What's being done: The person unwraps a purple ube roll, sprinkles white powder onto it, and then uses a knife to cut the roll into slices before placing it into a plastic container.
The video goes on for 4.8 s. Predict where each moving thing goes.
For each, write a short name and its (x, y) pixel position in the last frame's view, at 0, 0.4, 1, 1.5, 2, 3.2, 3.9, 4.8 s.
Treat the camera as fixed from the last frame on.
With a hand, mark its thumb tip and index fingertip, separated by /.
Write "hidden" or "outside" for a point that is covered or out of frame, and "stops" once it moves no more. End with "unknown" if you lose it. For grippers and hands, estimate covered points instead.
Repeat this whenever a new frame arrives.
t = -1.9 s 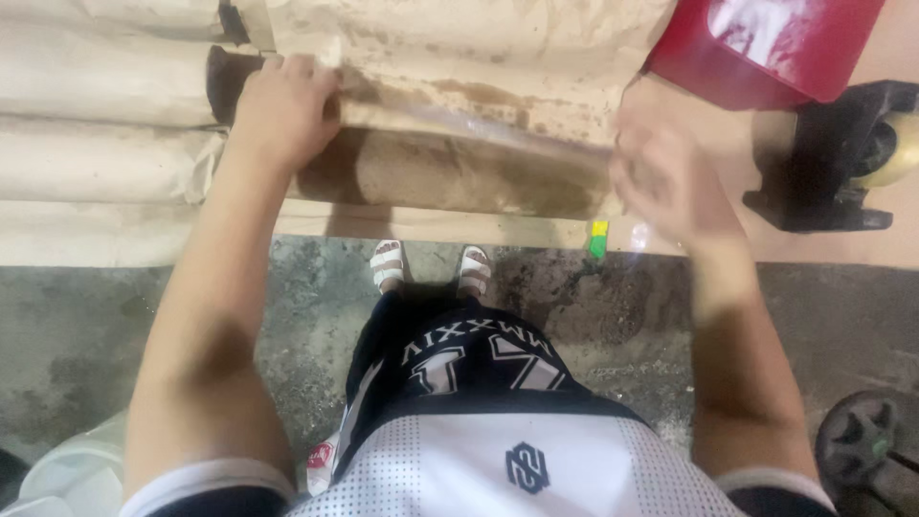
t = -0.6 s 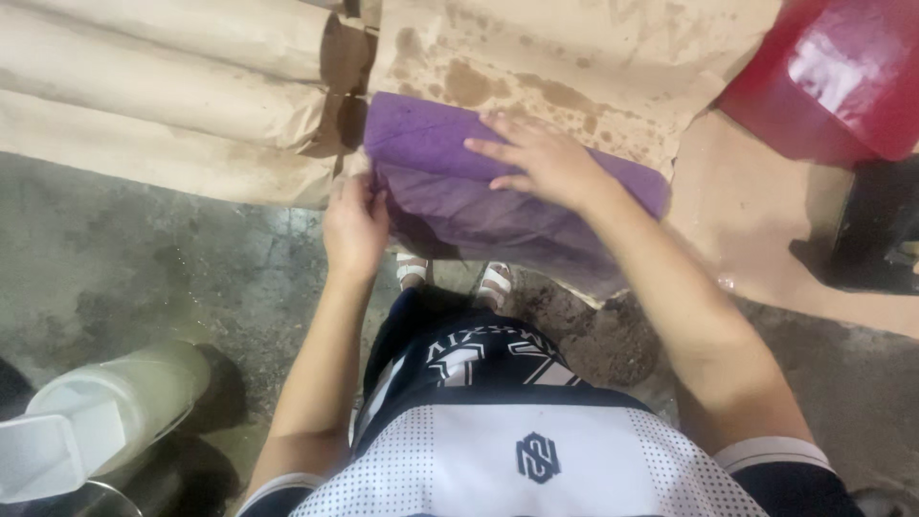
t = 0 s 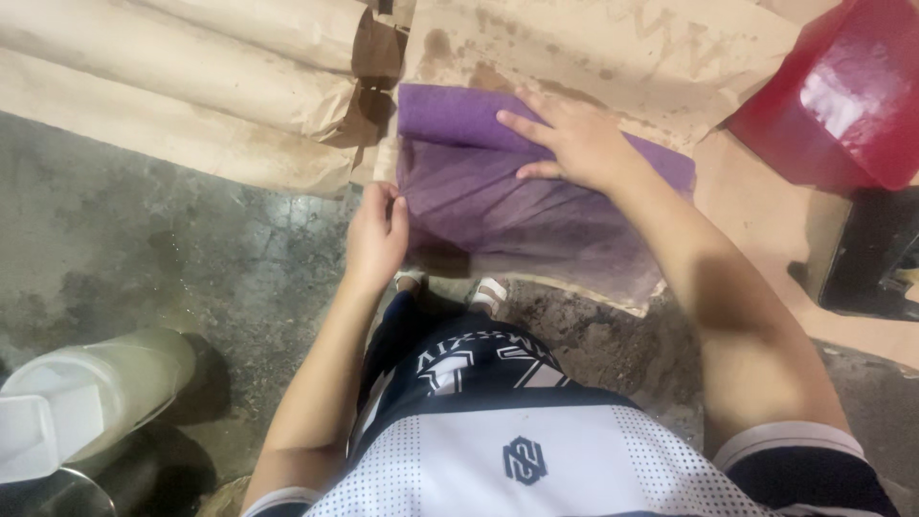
purple ube roll: (543, 135) (546, 139) (523, 157) (545, 177) stops
purple-stained plastic wrap: (524, 218) (541, 233) (302, 227) (405, 141) outside outside (858, 340) outside
left hand: (405, 200)/(396, 193) (435, 247)/(431, 242) (211, 252)/(290, 207) (370, 180)/(280, 82) outside outside (731, 288)/(789, 235) (627, 212)/(634, 200)
right hand: (521, 168)/(501, 114) (527, 153)/(512, 103) (487, 208)/(471, 159) (428, 202)/(434, 146) (520, 117)/(515, 81) (388, 67)/(379, 17) (851, 358)/(852, 326) outside

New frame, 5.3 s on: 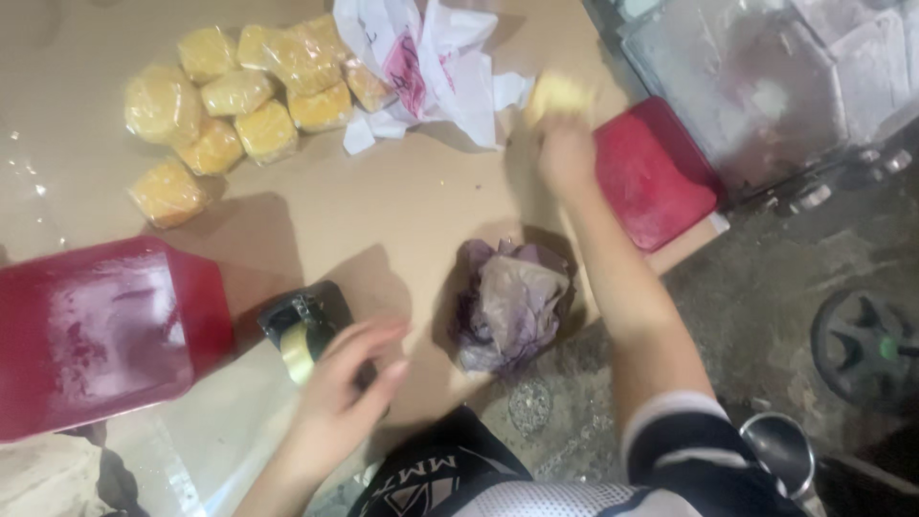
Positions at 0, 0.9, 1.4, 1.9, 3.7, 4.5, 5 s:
yellow cake piece in clear wrapper: (560, 98) (517, 205) (316, 338) (274, 443) (232, 450) (321, 383) (264, 363)
left hand: (400, 369)/(401, 332) (511, 197)/(505, 198) (358, 356)/(344, 357) (281, 416)/(278, 399) (218, 433)/(220, 395) (369, 402)/(361, 356) outside
right hand: (543, 140)/(544, 135) (518, 212)/(522, 170) (380, 308)/(372, 280) (355, 352)/(344, 329) outside (417, 330)/(417, 324) (483, 226)/(497, 216)

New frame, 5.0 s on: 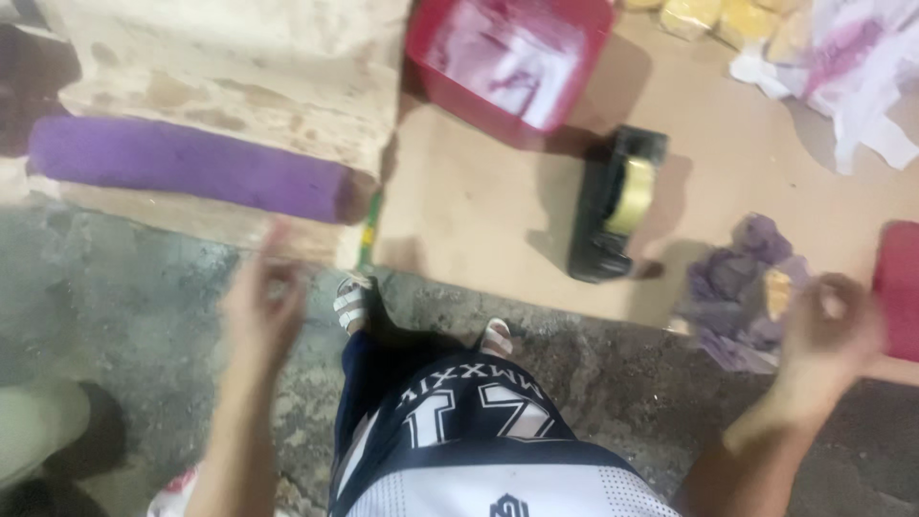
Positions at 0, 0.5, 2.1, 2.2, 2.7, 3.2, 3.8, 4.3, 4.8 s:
green-handled knife: (370, 223) (370, 223) hidden hidden hidden hidden hidden hidden (373, 155)
left hand: (301, 279)/(289, 238) (156, 229)/(128, 190) (164, 207)/(129, 109) (152, 205)/(102, 105) (103, 175)/(78, 114) (100, 169)/(81, 113) (111, 166)/(90, 109) (166, 170)/(91, 98) (234, 127)/(114, 68)
right hand: (799, 282)/(808, 283) (676, 63)/(678, 54) (359, 155)/(370, 151) (258, 152)/(267, 148) (256, 126)/(271, 132) (413, 150)/(419, 157) (273, 177)/(325, 129) (433, 203)/(428, 178) (411, 188)/(415, 166)

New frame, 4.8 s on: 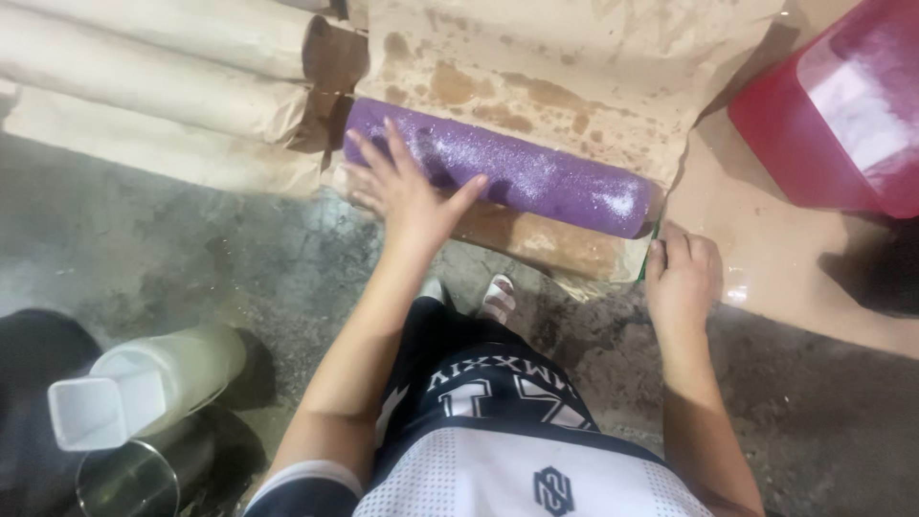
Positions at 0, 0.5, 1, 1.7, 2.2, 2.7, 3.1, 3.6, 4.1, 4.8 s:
purple ube roll: (498, 168) (498, 168) (463, 186) (459, 168) (469, 172) (477, 178) (481, 179) (473, 176) (478, 182) (483, 194)
green-handled knife: (656, 230) (685, 231) (496, 264) (479, 221) (472, 226) (471, 215) (476, 282) (460, 221) (456, 202) (510, 273)
left hand: (485, 182)/(380, 123) (479, 181)/(381, 116) (472, 192)/(440, 119) (453, 200)/(466, 149) (468, 215)/(510, 192) (465, 215)/(508, 196) (452, 218)/(485, 150) (447, 219)/(463, 152) (443, 219)/(460, 157) (485, 235)/(508, 164)
right hand: (652, 245)/(664, 223) (666, 287)/(694, 260) (507, 328)/(528, 294) (451, 308)/(472, 265) (447, 301)/(476, 249) (453, 294)/(474, 244) (438, 389)/(459, 342) (428, 311)/(449, 270) (438, 284)/(457, 236) (471, 359)/(496, 325)

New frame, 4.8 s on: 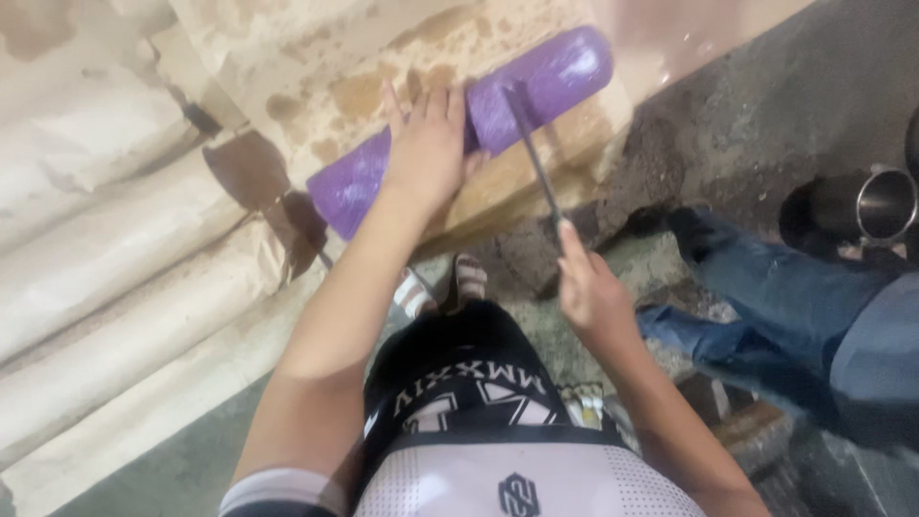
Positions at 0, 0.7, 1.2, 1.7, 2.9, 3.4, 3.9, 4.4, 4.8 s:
purple ube roll: (462, 129) (456, 134) (433, 150) (455, 167) (486, 141) (475, 146) (470, 133) (475, 135) (479, 132)
green-handled knife: (540, 172) (513, 169) (488, 181) (477, 248) (416, 201) (471, 220) (442, 202) (456, 217) (419, 232)
left hand: (491, 158)/(457, 73) (500, 160)/(505, 80) (477, 169)/(505, 123) (374, 263)/(327, 174) (416, 236)/(393, 163) (442, 222)/(389, 145) (432, 212)/(393, 142) (431, 212)/(391, 139) (388, 248)/(348, 166)
right hand: (565, 272)/(565, 229) (544, 256)/(535, 205) (520, 253)/(505, 205) (532, 347)/(521, 303) (466, 281)/(448, 231) (517, 317)/(506, 274) (483, 290)/(468, 243) (496, 298)/(478, 253) (483, 323)/(460, 283)

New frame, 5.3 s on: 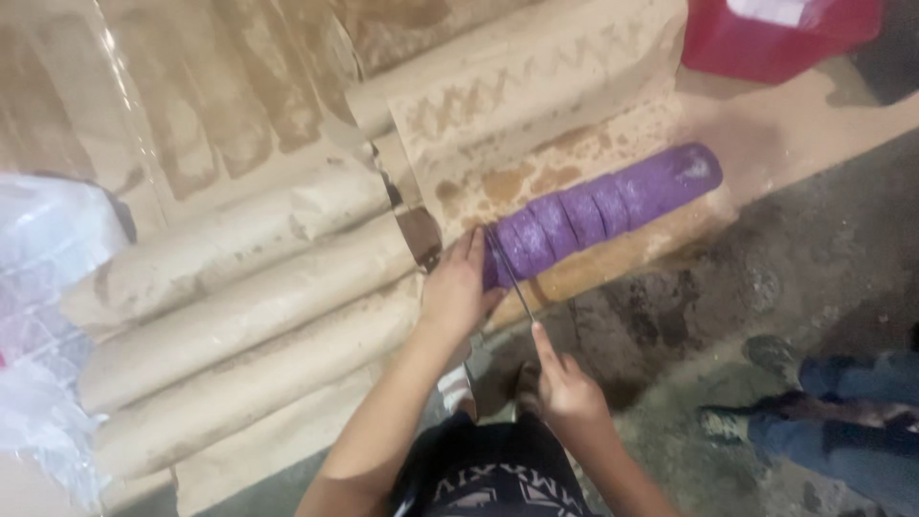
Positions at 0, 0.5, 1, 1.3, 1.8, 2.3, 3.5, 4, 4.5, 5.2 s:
purple ube roll: (592, 211) (592, 200) (594, 198) (588, 224) (563, 227) (562, 236) (587, 226) (580, 224) (580, 235) (597, 222)
green-handled knife: (515, 287) (500, 261) (563, 335) (704, 275) (696, 257) (663, 234) (694, 279) (649, 228) (637, 235) (741, 253)
left hand: (499, 295)/(475, 224) (496, 283)/(469, 220) (518, 290)/(476, 220) (514, 314)/(482, 230) (575, 324)/(522, 243) (638, 247)/(622, 179) (655, 246)/(649, 158) (636, 242)/(619, 170) (636, 245)/(617, 183) (681, 233)/(663, 151)
right hand: (545, 375)/(539, 327) (530, 343)/(518, 291) (623, 421)/(604, 372) (702, 372)/(714, 329) (714, 342)/(719, 290) (690, 330)/(688, 277) (729, 378)/(721, 323) (677, 316)/(672, 262) (657, 312)/(658, 255) (768, 360)/(770, 302)

